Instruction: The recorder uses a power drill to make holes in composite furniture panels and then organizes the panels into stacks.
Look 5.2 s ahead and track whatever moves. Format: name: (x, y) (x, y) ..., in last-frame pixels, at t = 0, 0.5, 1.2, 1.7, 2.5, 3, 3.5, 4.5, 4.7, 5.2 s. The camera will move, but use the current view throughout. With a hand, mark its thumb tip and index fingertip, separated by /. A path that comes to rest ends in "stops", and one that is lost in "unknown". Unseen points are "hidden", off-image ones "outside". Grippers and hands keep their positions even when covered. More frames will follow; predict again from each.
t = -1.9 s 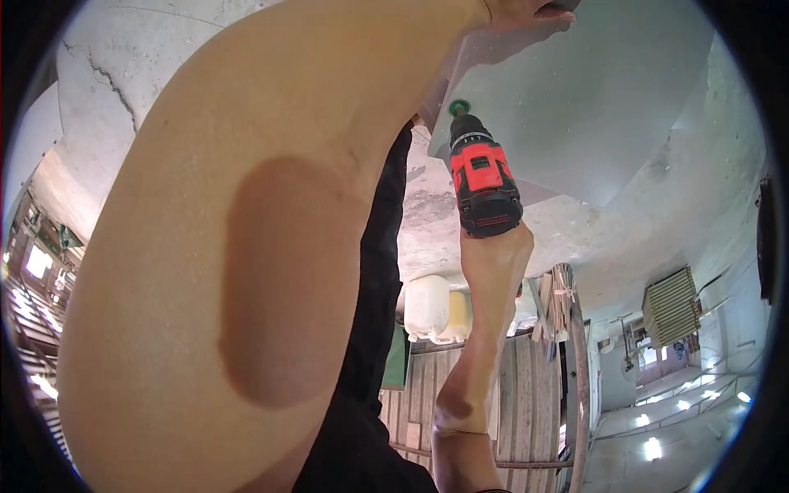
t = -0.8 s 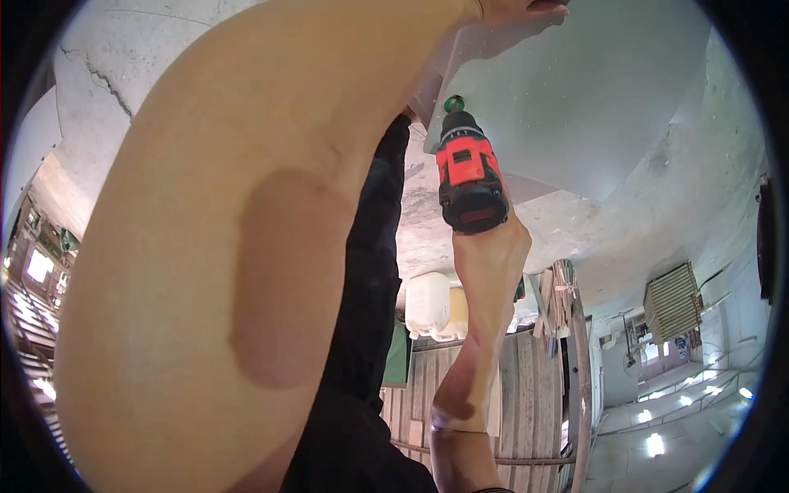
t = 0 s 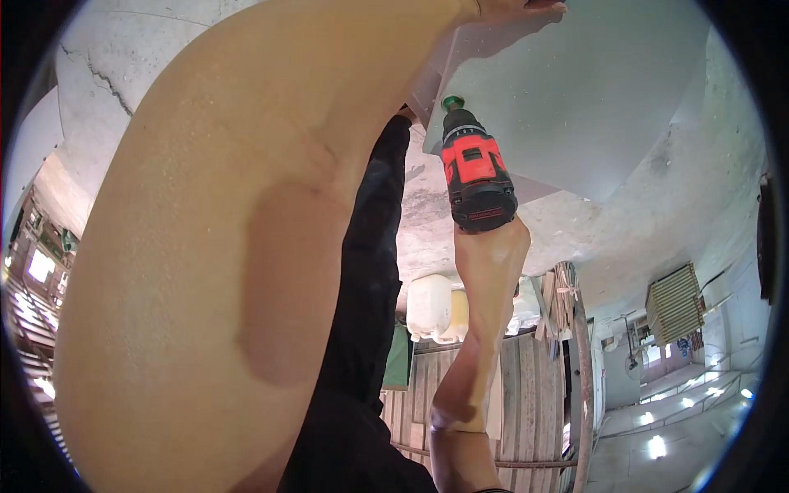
red and black cordless drill: (475, 173) (484, 176) (471, 371) (308, 438) (329, 443) (356, 439) (332, 452) (356, 465) outside outside
left hand: (562, 6)/outside (563, 6)/outside (550, 1)/outside (293, 395)/(293, 373) (328, 424)/(333, 410) (336, 467)/(345, 448) (337, 457)/(332, 442) outside unknown
right hand: (466, 209)/(477, 211) (457, 203)/(474, 206) (435, 371)/(451, 366) (302, 441)/(323, 443) (325, 441)/(340, 446) (339, 435)/(351, 439) (340, 447)/(354, 459) (323, 456)/(336, 440) outside outside

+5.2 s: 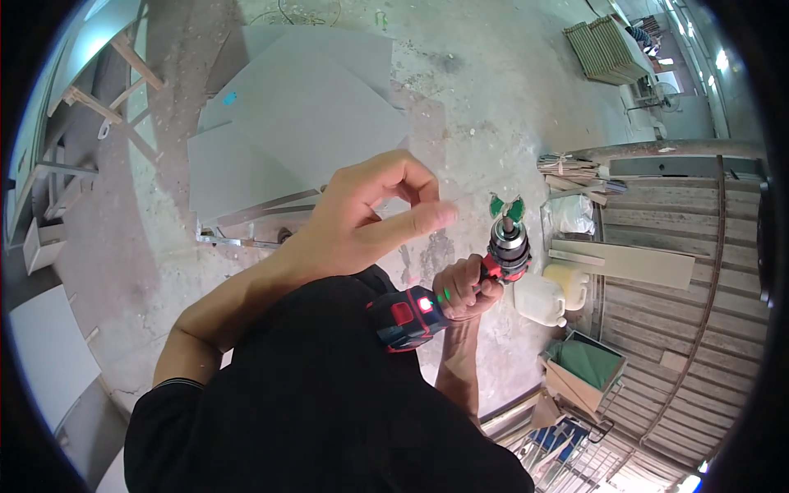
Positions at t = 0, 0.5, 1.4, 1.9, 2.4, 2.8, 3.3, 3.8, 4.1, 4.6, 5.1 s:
red and black cordless drill: (503, 261) (517, 253) (529, 260) (526, 295) (509, 323) (505, 294) (464, 261) (419, 249) (408, 228) (401, 225) (392, 222)
left hand: (441, 215)/(432, 214) (491, 204)/(495, 187) (427, 135)/(426, 151) (528, 216)/(538, 202) (538, 225)/(541, 217) (511, 221)/(510, 212) (458, 210)/(450, 209) (314, 278)/(304, 290) (305, 284)/(300, 289) (301, 279)/(295, 289) (314, 282)/(309, 280)
right hand: (490, 285)/(476, 284) (510, 274)/(491, 269) (517, 280)/(496, 269) (508, 290)/(506, 281) (507, 318)/(519, 309) (511, 306)/(526, 288) (468, 282)/(475, 273) (410, 248)/(416, 257) (398, 221)/(403, 221) (390, 247)/(389, 244) (352, 240)/(350, 243)

